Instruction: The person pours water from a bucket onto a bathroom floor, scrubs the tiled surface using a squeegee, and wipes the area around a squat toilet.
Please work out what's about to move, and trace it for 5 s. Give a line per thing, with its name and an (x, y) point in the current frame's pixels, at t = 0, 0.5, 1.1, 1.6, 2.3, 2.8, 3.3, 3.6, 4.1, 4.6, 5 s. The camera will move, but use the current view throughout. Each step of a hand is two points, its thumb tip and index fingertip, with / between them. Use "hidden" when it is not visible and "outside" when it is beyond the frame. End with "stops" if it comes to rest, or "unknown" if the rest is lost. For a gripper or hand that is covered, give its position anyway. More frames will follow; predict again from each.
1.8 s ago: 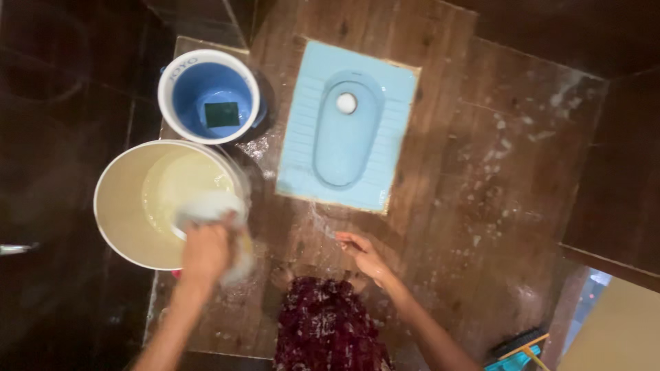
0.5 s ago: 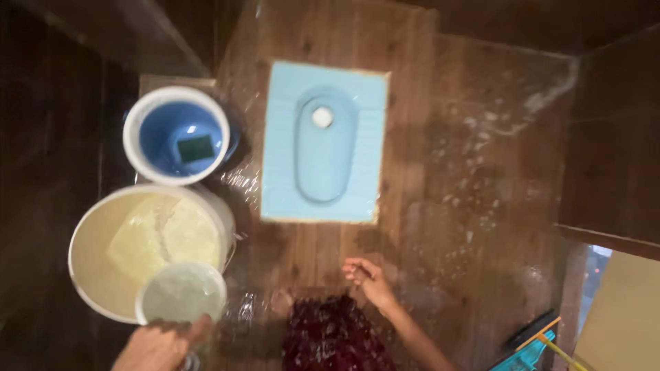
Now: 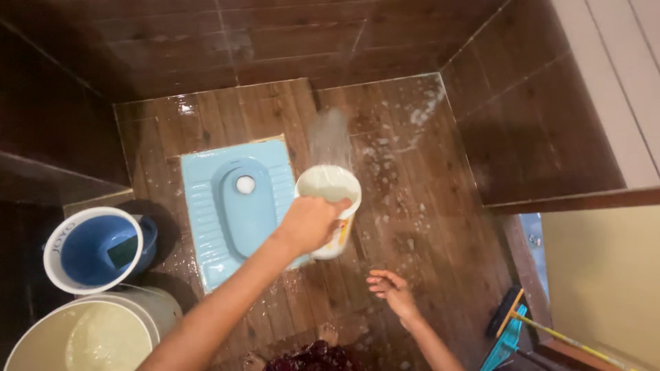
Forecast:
white plastic tub with yellow label: (328, 209) (334, 287) (391, 215) outside (123, 347) outside outside outside outside outside outside
left hand: (336, 228)/(345, 208) (351, 277)/(356, 262) (401, 195)/(404, 182) (125, 356)/(128, 337) (156, 319)/(158, 317) outside outside outside outside outside outside
right hand: (380, 282)/(372, 275) (393, 282)/(385, 279) (412, 283)/(404, 279) (306, 302)/(302, 299) (271, 288)/(270, 287) (222, 350)/(209, 339) outside outside outside outside outside

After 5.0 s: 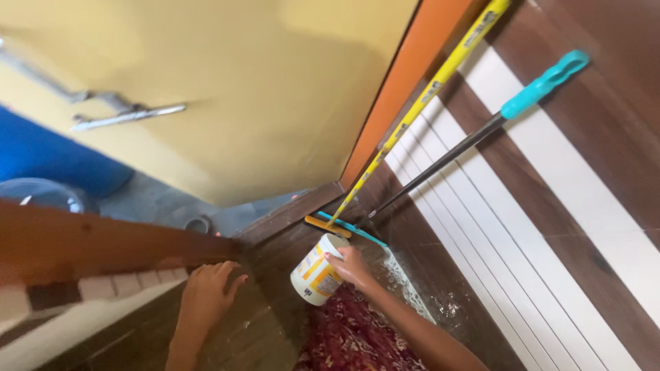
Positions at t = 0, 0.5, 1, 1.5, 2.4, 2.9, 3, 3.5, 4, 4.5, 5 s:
white plastic tub with yellow label: (320, 270) (335, 221) (308, 266) (356, 277) (365, 369) (338, 297) (337, 290) (412, 351) outside outside outside
left hand: (244, 278)/(235, 267) (273, 199)/(268, 191) (320, 210)/(318, 205) (345, 230)/(344, 227) (381, 280)/(385, 272) (429, 297)/(434, 291) (430, 299)/(434, 292) (472, 355)/(475, 347) outside outside (462, 367)/(464, 353)
right hand: (328, 255)/(331, 257) (325, 223)/(329, 217) (338, 255)/(335, 260) (354, 276)/(357, 280) outside (374, 312)/(370, 317) (378, 313)/(369, 315) outside outside outside outside

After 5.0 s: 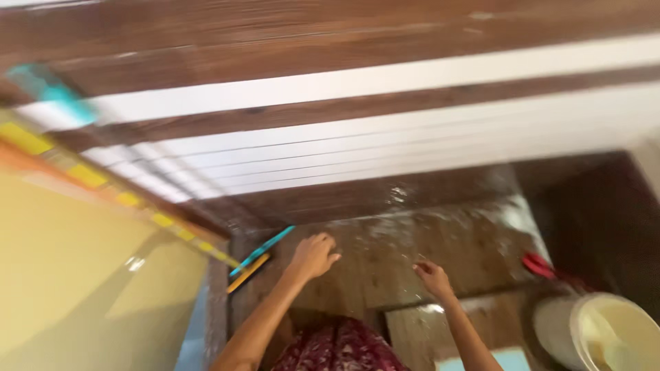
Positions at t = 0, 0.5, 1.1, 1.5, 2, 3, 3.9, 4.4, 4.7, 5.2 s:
turquoise squeegee with dark pole: (150, 170) (150, 170) (258, 158) (393, 216) (532, 303) outside outside outside outside outside
left hand: (337, 256)/(331, 245) (202, 162)/(174, 163) (287, 167)/(282, 170) (417, 227)/(410, 229) (525, 206)/(492, 227) outside outside outside outside outside
right hand: (413, 262)/(416, 258) (359, 236)/(358, 231) (352, 251)/(355, 244) (374, 238)/(383, 228) (462, 290)/(469, 298) (488, 320)/(474, 339) outside outside/(573, 367) outside outside

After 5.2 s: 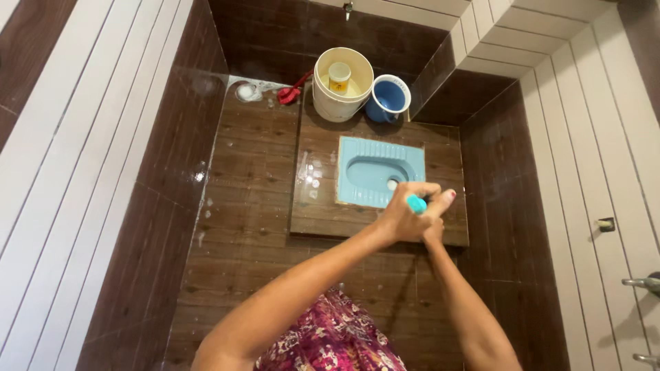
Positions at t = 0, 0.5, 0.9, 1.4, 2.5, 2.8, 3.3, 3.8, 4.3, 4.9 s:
turquoise squeegee with dark pole: (421, 214) (331, 165) (366, 185) (364, 188) (298, 127) (310, 123) (291, 122) (338, 147) (423, 169) (520, 111)
left hand: (451, 191)/(433, 207) (385, 106)/(373, 137) (395, 132)/(368, 160) (389, 131)/(371, 155) (345, 97)/(328, 107) (335, 15)/(314, 49) (303, 101)/(295, 109) (385, 57)/(361, 85) (498, 212)/(463, 202) (618, 128)/(595, 130)
right hand: (415, 201)/(425, 197) (308, 199)/(316, 195) (360, 194)/(363, 192) (361, 194)/(365, 197) (291, 127)/(299, 141) (273, 148)/(283, 170) (290, 116)/(297, 122) (300, 161)/(309, 178) (404, 161)/(407, 163) (472, 104)/(474, 102)

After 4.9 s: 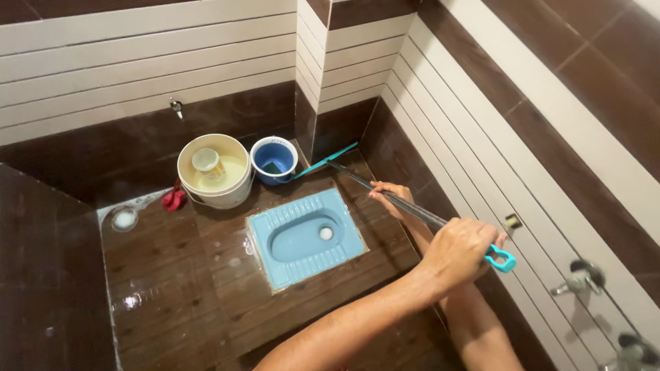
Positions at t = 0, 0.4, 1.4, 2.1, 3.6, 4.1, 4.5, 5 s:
turquoise squeegee with dark pole: (415, 210) (451, 194) (466, 200) hidden (484, 203) (550, 268) (557, 186) (437, 180)
left hand: (505, 242)/(486, 246) (541, 219)/(525, 222) (560, 235)/(554, 226) outside (591, 251)/(584, 241) outside outside (533, 156)/(509, 165)
right hand: (373, 195)/(375, 191) (401, 180)/(401, 178) (414, 185)/(414, 183) (499, 244)/(493, 246) (430, 182)/(428, 181) (480, 245)/(479, 242) (471, 212)/(480, 213) (404, 170)/(413, 186)

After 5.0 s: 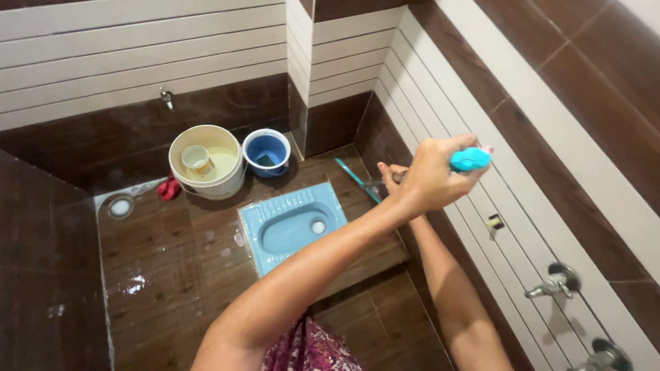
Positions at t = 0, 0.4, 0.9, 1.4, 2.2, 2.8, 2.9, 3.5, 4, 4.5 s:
turquoise squeegee with dark pole: (407, 177) (386, 165) (404, 195) (404, 230) (247, 356) (231, 335) (200, 353) outside outside (17, 360)
left hand: (493, 156)/(469, 165) (424, 108)/(412, 127) (437, 146)/(425, 167) (465, 190)/(464, 198) outside outside outside outside outside outside
right hand: (380, 165)/(390, 181) (360, 164)/(367, 176) (383, 185)/(386, 197) (384, 220)/(387, 234) (252, 309)/(257, 335) (260, 287)/(266, 292) (227, 303)/(235, 305) (201, 332)/(212, 332) (134, 367)/(145, 356) (55, 307)/(78, 295)

